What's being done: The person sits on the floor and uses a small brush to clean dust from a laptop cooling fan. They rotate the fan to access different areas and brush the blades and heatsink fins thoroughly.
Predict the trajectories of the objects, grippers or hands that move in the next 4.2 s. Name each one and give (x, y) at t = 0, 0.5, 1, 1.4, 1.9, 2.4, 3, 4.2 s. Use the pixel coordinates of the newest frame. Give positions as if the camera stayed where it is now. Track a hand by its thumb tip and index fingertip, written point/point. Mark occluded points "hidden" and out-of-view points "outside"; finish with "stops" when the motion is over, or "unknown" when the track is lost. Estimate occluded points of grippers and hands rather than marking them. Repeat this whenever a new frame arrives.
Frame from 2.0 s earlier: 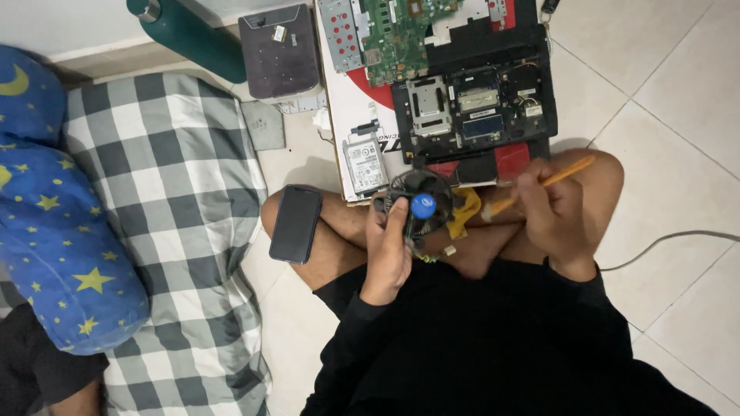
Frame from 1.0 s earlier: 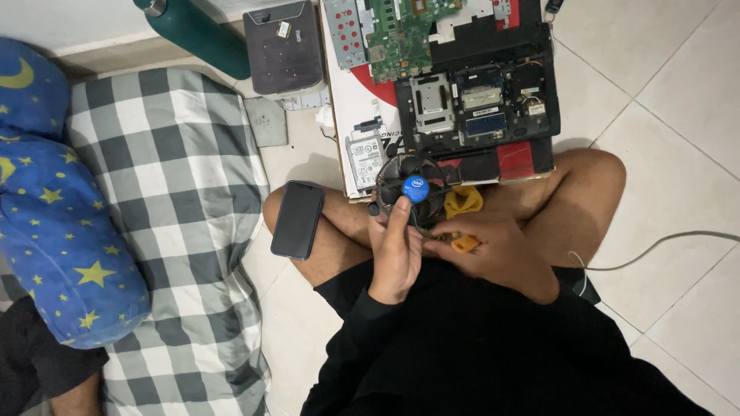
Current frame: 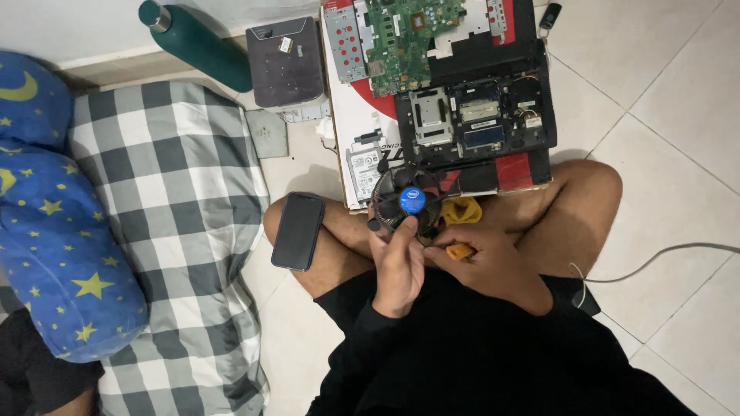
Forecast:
black cooling fan with blue label: (408, 201) (403, 204) (398, 210) (394, 223) (393, 229) (382, 226) (381, 234) (371, 238)
small orange-handled brush: (459, 251) (459, 247) (465, 246) (470, 255) (468, 259) (476, 272) (478, 313) (462, 315)
left hand: (412, 215)/(385, 186) (412, 219)/(374, 195) (407, 224)/(366, 198) (406, 241)/(369, 210) (397, 238)/(366, 210) (389, 241)/(361, 210) (402, 248)/(348, 222) (393, 243)/(331, 222)
right hand: (427, 244)/(433, 252) (429, 237)/(427, 253) (425, 247)/(431, 260) (421, 261)/(440, 283) (416, 267)/(432, 285) (409, 263)/(426, 249) (424, 271)/(425, 263) (423, 261)/(422, 262)

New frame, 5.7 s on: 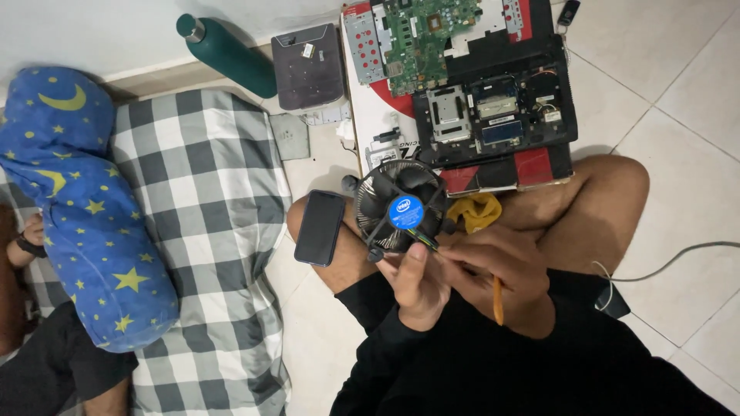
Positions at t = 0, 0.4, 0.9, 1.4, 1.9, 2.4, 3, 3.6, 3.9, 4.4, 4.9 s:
black cooling fan with blue label: (401, 207) (400, 201) (402, 207) (403, 209) (405, 205) (409, 203) (405, 194) (406, 197) (407, 201) (397, 199) (379, 205)
small orange-handled brush: (497, 289) (488, 285) (492, 284) (498, 282) (500, 280) (493, 261) (487, 246) (484, 249) (489, 241) (496, 240) (488, 282)
left hand: (420, 241)/(383, 197) (421, 247)/(384, 209) (419, 245)/(390, 217) (420, 240)/(400, 214) (422, 256)/(386, 223) (414, 245)/(378, 200) (424, 235)/(400, 229) (420, 235)/(405, 220) (420, 234)/(375, 186) (425, 228)/(360, 204) (403, 229)/(348, 211)
right hand: (434, 248)/(438, 238) (435, 250)/(434, 226) (433, 250)/(433, 242) (433, 249)/(437, 249) (429, 245)/(449, 254) (437, 248)/(439, 243) (429, 233)/(431, 229) (434, 234)/(434, 231) (444, 236)/(442, 241) (442, 234)/(447, 230) (436, 234)/(426, 233)

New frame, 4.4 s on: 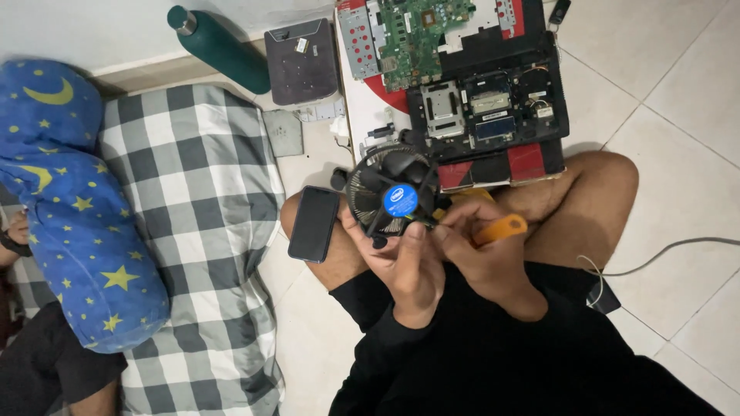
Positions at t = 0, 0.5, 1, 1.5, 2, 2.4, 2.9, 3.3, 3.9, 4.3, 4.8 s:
black cooling fan with blue label: (393, 192) (375, 196) (373, 199) (377, 198) (370, 203) (372, 204) (371, 209) (370, 210) (368, 208) (368, 212) (376, 213)
small orange-handled brush: (491, 232) (484, 273) (497, 255) (501, 237) (493, 273) (489, 289) (473, 287) (479, 284) (484, 283) (502, 254) (496, 234)
left hand: (421, 220)/(356, 197) (399, 221)/(343, 204) (402, 219)/(335, 201) (408, 222)/(341, 202) (401, 238)/(366, 211) (400, 230)/(340, 203) (403, 235)/(331, 210) (404, 230)/(328, 206) (404, 227)/(322, 204) (402, 233)/(325, 209) (414, 233)/(328, 208)
right hand: (437, 227)/(442, 223) (432, 226)/(422, 224) (429, 235)/(429, 227) (437, 221)/(433, 214) (429, 242)/(427, 235) (421, 236)/(423, 230) (424, 221)/(427, 218) (424, 238)/(425, 233) (431, 234)/(423, 232) (428, 235)/(430, 230) (429, 235)/(433, 231)

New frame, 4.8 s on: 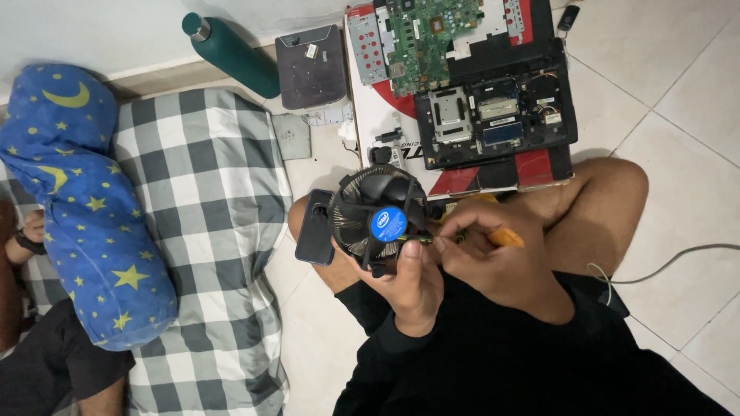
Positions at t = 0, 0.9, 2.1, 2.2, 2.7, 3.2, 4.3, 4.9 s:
black cooling fan with blue label: (380, 215) (378, 202) (383, 194) (383, 195) (381, 192) (385, 191) (391, 189) (399, 193)
small orange-handled brush: (499, 237) (484, 238) (473, 253) (474, 255) (465, 258) (474, 242) (505, 233) (510, 213)
left hand: (418, 235)/(333, 210) (413, 249)/(357, 223) (412, 237)/(367, 212) (412, 237)/(369, 210) (402, 234)/(366, 206) (404, 231)/(362, 189) (411, 225)/(355, 203) (398, 219)/(363, 198)
right hand: (432, 237)/(437, 233) (423, 236)/(425, 233) (412, 235)/(413, 226) (416, 233)/(413, 226) (406, 229)/(406, 225) (417, 232)/(418, 226) (444, 224)/(440, 219) (494, 206)/(471, 205)

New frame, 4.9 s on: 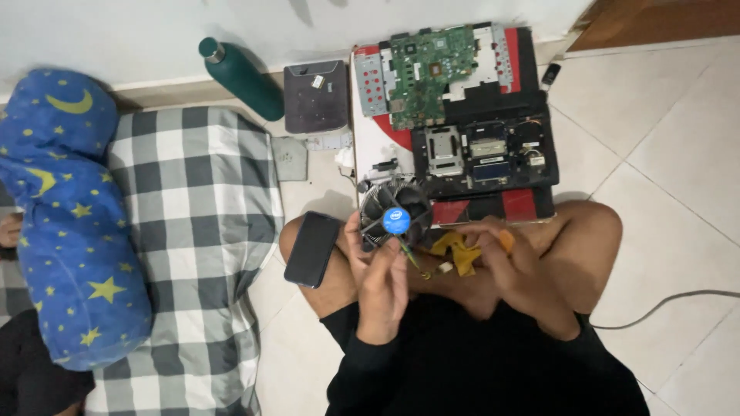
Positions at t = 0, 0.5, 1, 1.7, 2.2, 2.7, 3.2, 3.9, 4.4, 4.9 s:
black cooling fan with blue label: (395, 215) (399, 235) (437, 243) (527, 322) (543, 324) (522, 264) (497, 244) (462, 242) (444, 242) (453, 265)
small orange-handled brush: (499, 240) (475, 249) (491, 242) (591, 366) (589, 359) (563, 292) (528, 258) (508, 243) (541, 247) (511, 267)
left hand: (394, 240)/(361, 218) (401, 246)/(374, 226) (440, 275)/(398, 234) (467, 362)/(412, 280) (336, 286)/(289, 263) (349, 279)/(299, 261) (341, 269)/(297, 251) (461, 262)/(440, 217) (443, 250)/(429, 230) (445, 262)/(441, 249)
right hand: (485, 233)/(463, 231) (468, 253)/(454, 256) (447, 264)/(452, 234) (503, 354)/(538, 308) (519, 344)/(559, 320) (515, 275)/(544, 264) (500, 241)/(514, 229) (471, 255)/(485, 231) (563, 237)/(524, 234) (500, 263)/(494, 259)

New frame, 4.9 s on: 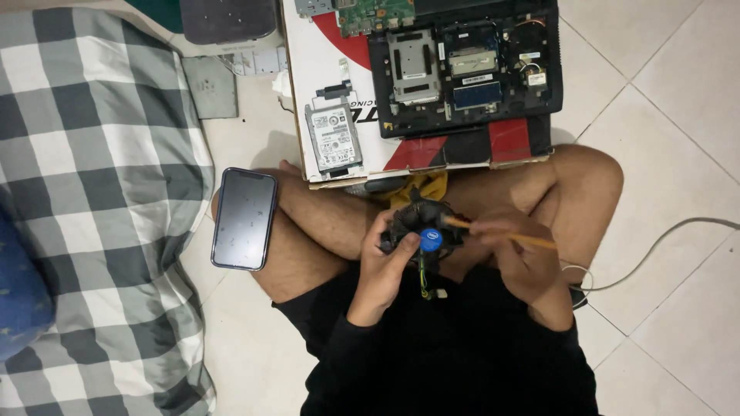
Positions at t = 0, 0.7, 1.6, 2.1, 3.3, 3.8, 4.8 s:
black cooling fan with blue label: (424, 231) (421, 178) (420, 192) (423, 194) (433, 201) (430, 208) (427, 212)
small orange-handled brush: (499, 233) (489, 183) (520, 196) (504, 198) (499, 205) (490, 205) (487, 213)
left hand: (415, 229)/(410, 211) (426, 183)/(409, 154) (421, 200)/(405, 174) (425, 200)/(409, 173) (451, 206)/(435, 177) (449, 207)/(436, 192) (447, 208)/(435, 194)
right hand: (486, 228)/(477, 223) (476, 176)/(467, 175) (511, 188)/(494, 188) (494, 190)/(475, 191) (488, 196)/(472, 197) (481, 194)/(467, 196) (481, 199)/(468, 205)

